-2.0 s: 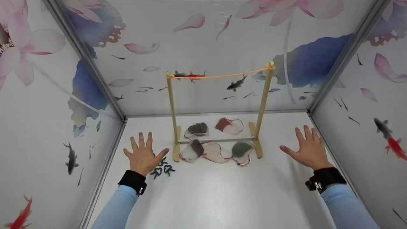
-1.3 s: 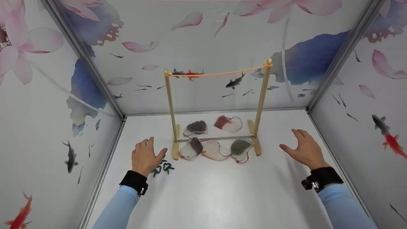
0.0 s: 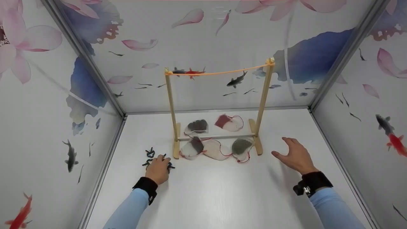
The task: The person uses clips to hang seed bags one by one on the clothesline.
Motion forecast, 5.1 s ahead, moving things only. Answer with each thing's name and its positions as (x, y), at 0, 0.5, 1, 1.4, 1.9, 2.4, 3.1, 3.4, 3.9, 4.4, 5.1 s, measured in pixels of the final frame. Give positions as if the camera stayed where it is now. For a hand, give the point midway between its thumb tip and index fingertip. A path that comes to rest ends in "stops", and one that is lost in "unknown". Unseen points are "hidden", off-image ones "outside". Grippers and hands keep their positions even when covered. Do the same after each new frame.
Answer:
dark green clip: (170, 167) (173, 167) (172, 172) (174, 171) (183, 164) (202, 154) (225, 152) (225, 155) (232, 152) (233, 152) (233, 156)
left hand: (172, 164) (174, 167) (174, 170) (177, 171) (188, 166) (206, 158) (227, 153) (227, 155) (193, 153) (186, 156) (189, 155)
right hand: (279, 146) (279, 146) (277, 146) (275, 146) (266, 145) (252, 151) (231, 153) (230, 157) (240, 156) (241, 157) (242, 161)

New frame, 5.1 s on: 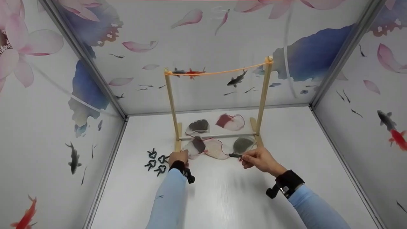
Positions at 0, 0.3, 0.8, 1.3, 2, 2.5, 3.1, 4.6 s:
dark green clip: (235, 155) (237, 158) (234, 155) (231, 137) (200, 77) (187, 70) (182, 75) (192, 83)
mesh bag of dark brown seeds: (195, 147) (195, 147) (190, 142) (192, 124) (188, 91) (182, 89) (181, 89) (193, 102)
left hand: (191, 155) (192, 157) (190, 138) (191, 120) (185, 87) (181, 81) (181, 79) (179, 100)
right hand: (244, 160) (246, 161) (244, 158) (240, 139) (211, 81) (199, 66) (193, 76) (237, 99)

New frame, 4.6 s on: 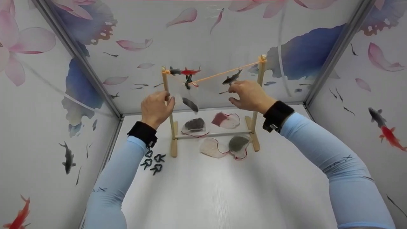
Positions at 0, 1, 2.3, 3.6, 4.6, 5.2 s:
dark green clip: (156, 169) (156, 169) (160, 166) (165, 156) (211, 145) (220, 144)
left hand: (175, 99) (170, 129) (162, 168) (170, 159) (212, 144) (223, 142)
right hand: (232, 97) (263, 115) (269, 137) (262, 142) (242, 150) (227, 150)

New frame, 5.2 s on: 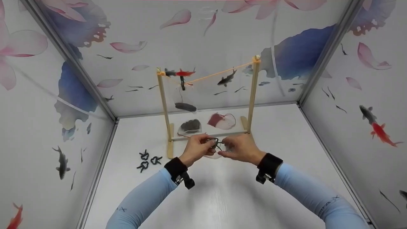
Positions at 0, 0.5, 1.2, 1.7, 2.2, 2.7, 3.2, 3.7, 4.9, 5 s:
dark green clip: (216, 144) (218, 144) (242, 146) (244, 151) (247, 153) (243, 154) (241, 145) (231, 122) (199, 75) (199, 76)
mesh bag of beige seeds: (209, 149) (209, 149) (209, 149) (208, 149) (202, 147) (197, 156) (201, 147) (205, 122) (197, 97) (197, 97)
left hand: (219, 142) (220, 144) (195, 148) (209, 160) (217, 164) (206, 165) (206, 147) (207, 119) (197, 89) (197, 88)
right hand: (224, 150) (226, 147) (248, 149) (254, 153) (254, 155) (252, 155) (251, 147) (243, 124) (213, 73) (211, 73)

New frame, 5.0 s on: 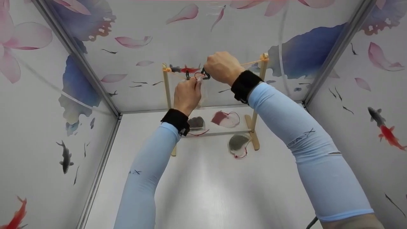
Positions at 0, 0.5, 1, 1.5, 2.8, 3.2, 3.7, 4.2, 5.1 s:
dark green clip: (205, 73) (204, 79) (202, 79) (203, 86) stops
mesh bag of beige seeds: (202, 94) (202, 97) (201, 97) (203, 101) stops
left hand: (203, 86) (203, 85) (202, 86) (201, 92) (184, 129) (169, 141) (164, 152) (160, 160) (161, 161)
right hand: (217, 71) (213, 75) (212, 77) (219, 85) (260, 114) (272, 126) (270, 136) (272, 140) (271, 141)

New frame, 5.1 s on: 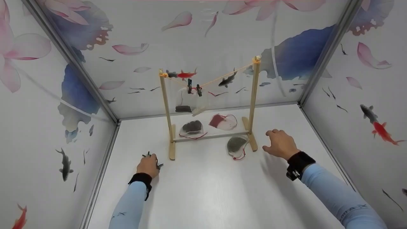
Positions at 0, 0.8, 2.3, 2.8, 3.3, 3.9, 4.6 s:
dark green clip: (158, 165) (168, 157) (216, 150) (218, 151) (230, 145) (238, 143) (235, 146)
mesh bag of green seeds: (237, 146) (237, 146) (237, 146) (237, 146) (237, 146) (235, 147) (231, 159)
left hand: (160, 166) (173, 159) (218, 148) (222, 148) (225, 149) (242, 169) (228, 170)
right hand: (268, 141) (263, 142) (224, 152) (228, 154) (242, 150) (249, 149) (247, 152)

